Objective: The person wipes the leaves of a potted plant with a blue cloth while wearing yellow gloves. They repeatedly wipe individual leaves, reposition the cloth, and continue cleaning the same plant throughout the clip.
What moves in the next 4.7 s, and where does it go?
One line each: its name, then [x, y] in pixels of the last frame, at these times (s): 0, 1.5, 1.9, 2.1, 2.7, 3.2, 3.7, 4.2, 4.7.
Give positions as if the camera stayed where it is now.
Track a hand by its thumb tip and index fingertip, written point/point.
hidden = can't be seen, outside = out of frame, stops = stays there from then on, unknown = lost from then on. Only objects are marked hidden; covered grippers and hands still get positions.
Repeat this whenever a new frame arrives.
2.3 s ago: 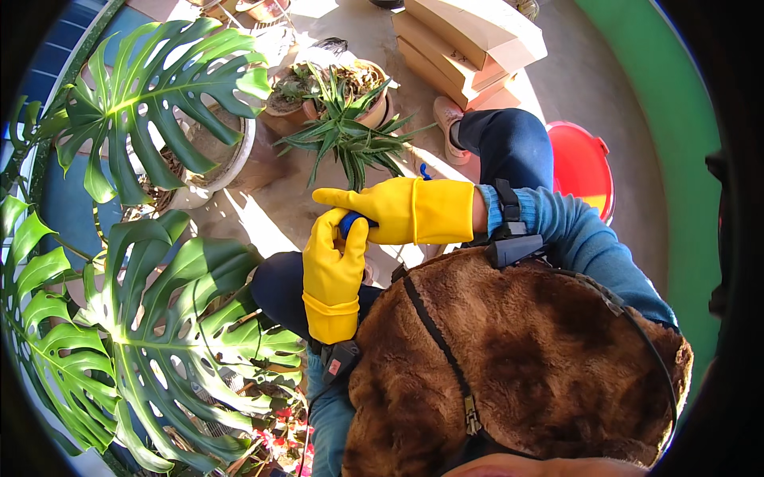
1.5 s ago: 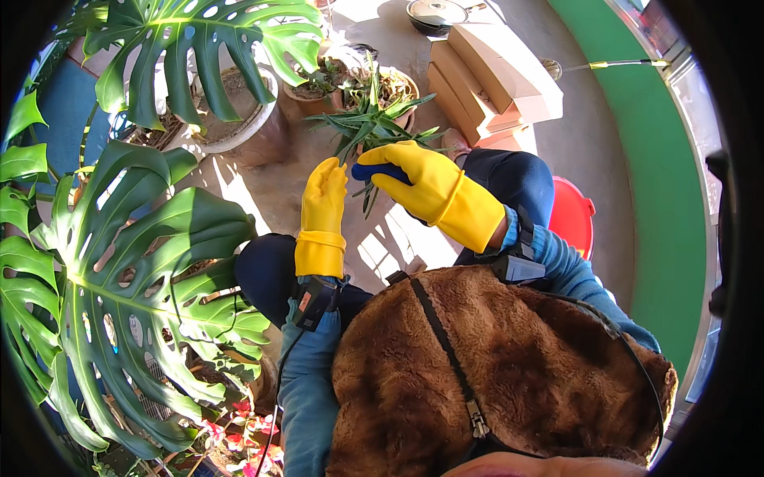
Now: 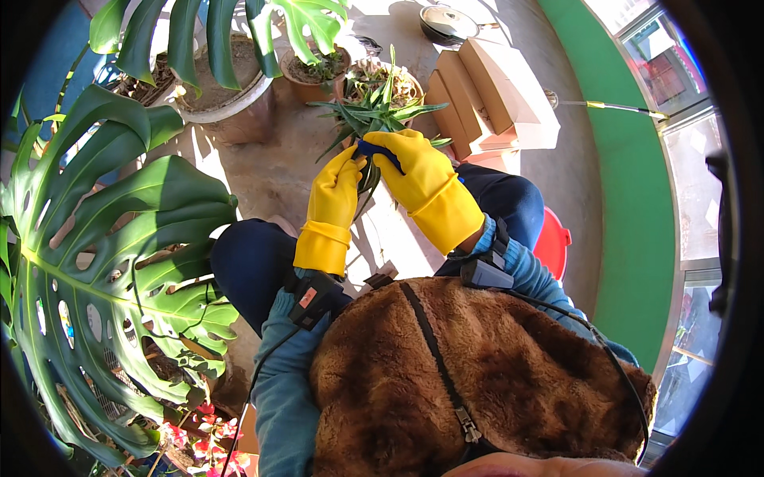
blue cloth: [375, 153] [376, 155] [377, 134] [376, 133] [377, 138] [381, 147] [379, 152] [378, 146] [384, 204]
right hand: [378, 161]/[370, 142] [374, 160]/[364, 144] [388, 144]/[384, 127] [384, 141]/[380, 124] [383, 147]/[382, 132] [384, 155]/[378, 138] [379, 160]/[375, 140] [385, 154]/[381, 140] [378, 211]/[368, 198]

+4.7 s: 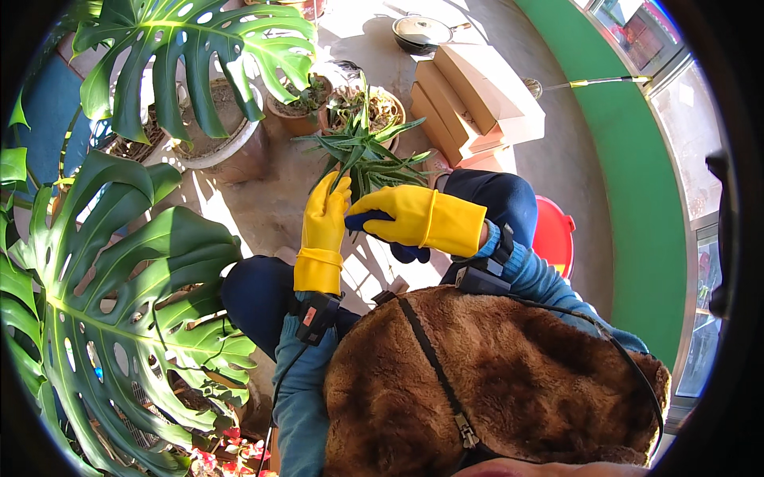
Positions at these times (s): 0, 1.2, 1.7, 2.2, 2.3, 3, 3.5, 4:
blue cloth: [375, 224] [377, 211] [315, 245] [267, 203] [265, 202] [255, 207] [308, 209] [355, 175]
left hand: [332, 189]/[335, 175] [338, 212]/[313, 175] [304, 218]/[285, 182] [262, 168]/[255, 153] [258, 169]/[252, 155] [243, 163]/[241, 163] [283, 157]/[267, 136] [371, 118]/[320, 98]
right hand: [369, 232]/[359, 221] [371, 185]/[359, 168] [354, 245]/[322, 213] [460, 74]/[441, 65] [447, 74]/[434, 67] [465, 120]/[458, 120] [469, 79]/[453, 73] [368, 234]/[342, 145]

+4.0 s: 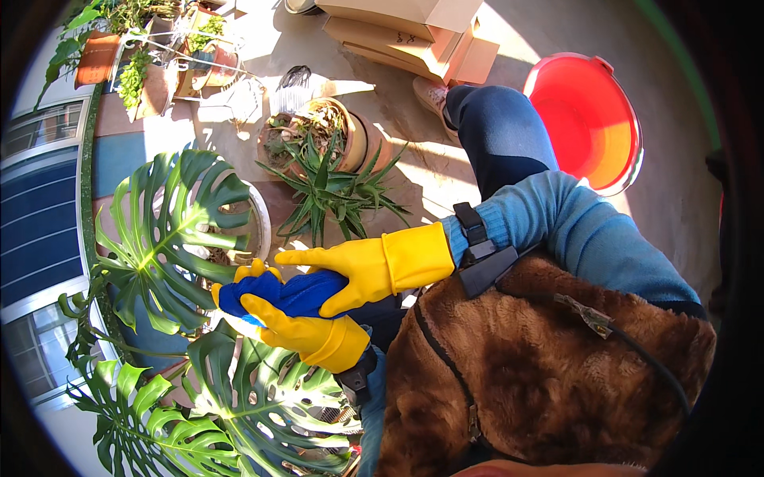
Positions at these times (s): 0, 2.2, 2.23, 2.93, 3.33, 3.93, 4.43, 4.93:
blue cloth: [286, 296] [358, 138] [362, 135] [358, 158] [382, 167] [418, 181] [448, 194] [432, 198]
left hand: [242, 296]/[227, 278] [403, 239]/[416, 237] [402, 240]/[416, 238] [414, 235]/[425, 234] [414, 234]/[423, 233] [409, 233]/[418, 230] [413, 234]/[419, 230] [397, 232]/[406, 224]
right hand: [329, 316]/[278, 260] [372, 138]/[365, 129] [378, 135]/[373, 127] [365, 158]/[353, 155] [374, 173]/[355, 174] [391, 177]/[388, 172] [452, 198]/[447, 187] [434, 195]/[434, 176]

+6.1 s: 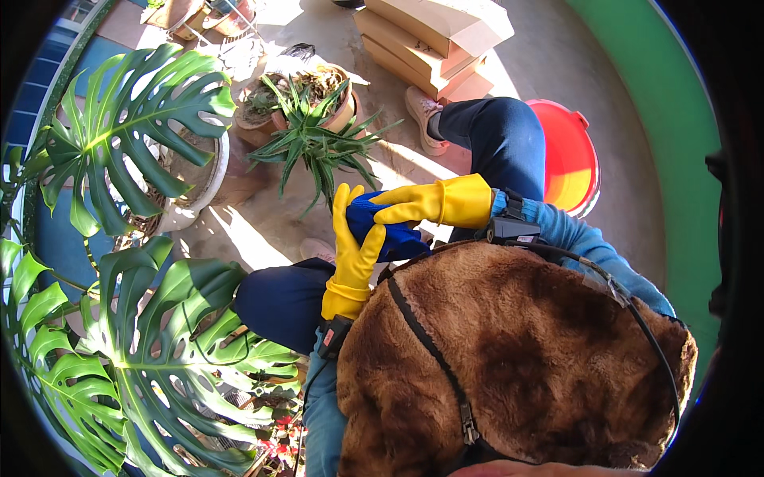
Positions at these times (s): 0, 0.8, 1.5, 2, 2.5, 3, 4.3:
blue cloth: [384, 227] [388, 225] [381, 191] [385, 202] [406, 236] [397, 236] [412, 184]
left hand: [384, 229]/[347, 187] [376, 212]/[361, 199] [354, 165]/[346, 177] [364, 173]/[352, 183] [398, 210]/[390, 218] [384, 215]/[377, 217] [367, 176]/[348, 174]
right hand: [401, 224]/[375, 219] [387, 171]/[375, 162] [387, 180]/[371, 168] [387, 190]/[367, 175] [419, 226]/[405, 215] [416, 204]/[403, 197] [409, 181]/[405, 174]

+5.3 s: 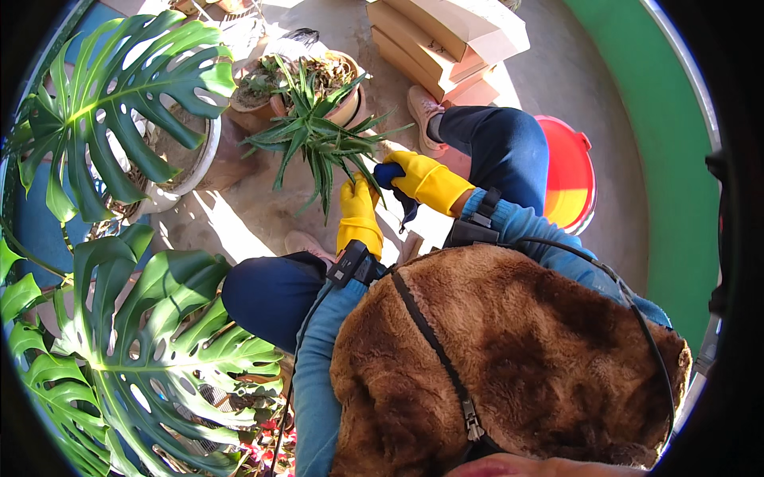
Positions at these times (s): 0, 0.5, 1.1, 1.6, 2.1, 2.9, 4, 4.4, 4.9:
blue cloth: [393, 184] [388, 180] [378, 181] [375, 175] [375, 181] [384, 194] [464, 148] [410, 178] [261, 238]
left hand: [356, 175]/[362, 171] [363, 176]/[359, 170] [357, 180]/[352, 170] [357, 183]/[353, 174] [355, 178]/[349, 173] [361, 186]/[363, 170] [386, 234]/[396, 222] [300, 229]/[310, 198] [243, 244]/[240, 227]
right hand: [392, 182]/[385, 165] [390, 181]/[380, 159] [381, 183]/[367, 159] [379, 185]/[365, 162] [377, 187]/[363, 167] [391, 196]/[372, 185] [467, 143]/[452, 125] [391, 150]/[369, 132] [344, 175]/[308, 155]

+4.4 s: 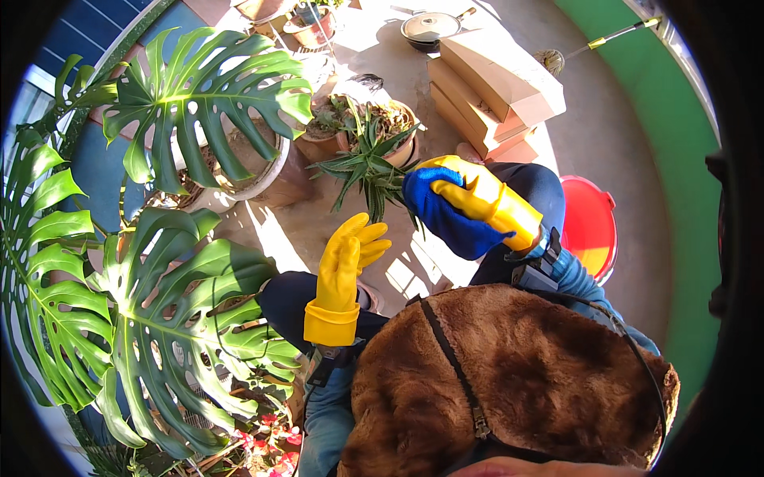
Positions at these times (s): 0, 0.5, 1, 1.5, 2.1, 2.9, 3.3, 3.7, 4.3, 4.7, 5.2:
blue cloth: [446, 215] [313, 247] [307, 213] [336, 165] [336, 171] [358, 188] [358, 183] [364, 231] [413, 247] [432, 239] [430, 229]
left hand: [352, 242]/[363, 220] [297, 248]/[297, 234] [303, 198]/[305, 197] [342, 149]/[343, 156] [342, 152]/[341, 155] [348, 165]/[350, 164] [349, 159]/[354, 164] [355, 213]/[354, 209] [403, 230]/[411, 224] [382, 216]/[388, 214] [402, 181]/[399, 180]
right hand: [434, 189]/[419, 173] [396, 200]/[370, 181] [438, 116]/[436, 113] [419, 131]/[415, 134] [415, 133]/[414, 134] [403, 112]/[399, 114] [460, 73]/[451, 76] [458, 177]/[435, 176] [409, 251]/[398, 222] [429, 232]/[420, 210] [428, 226]/[419, 202]

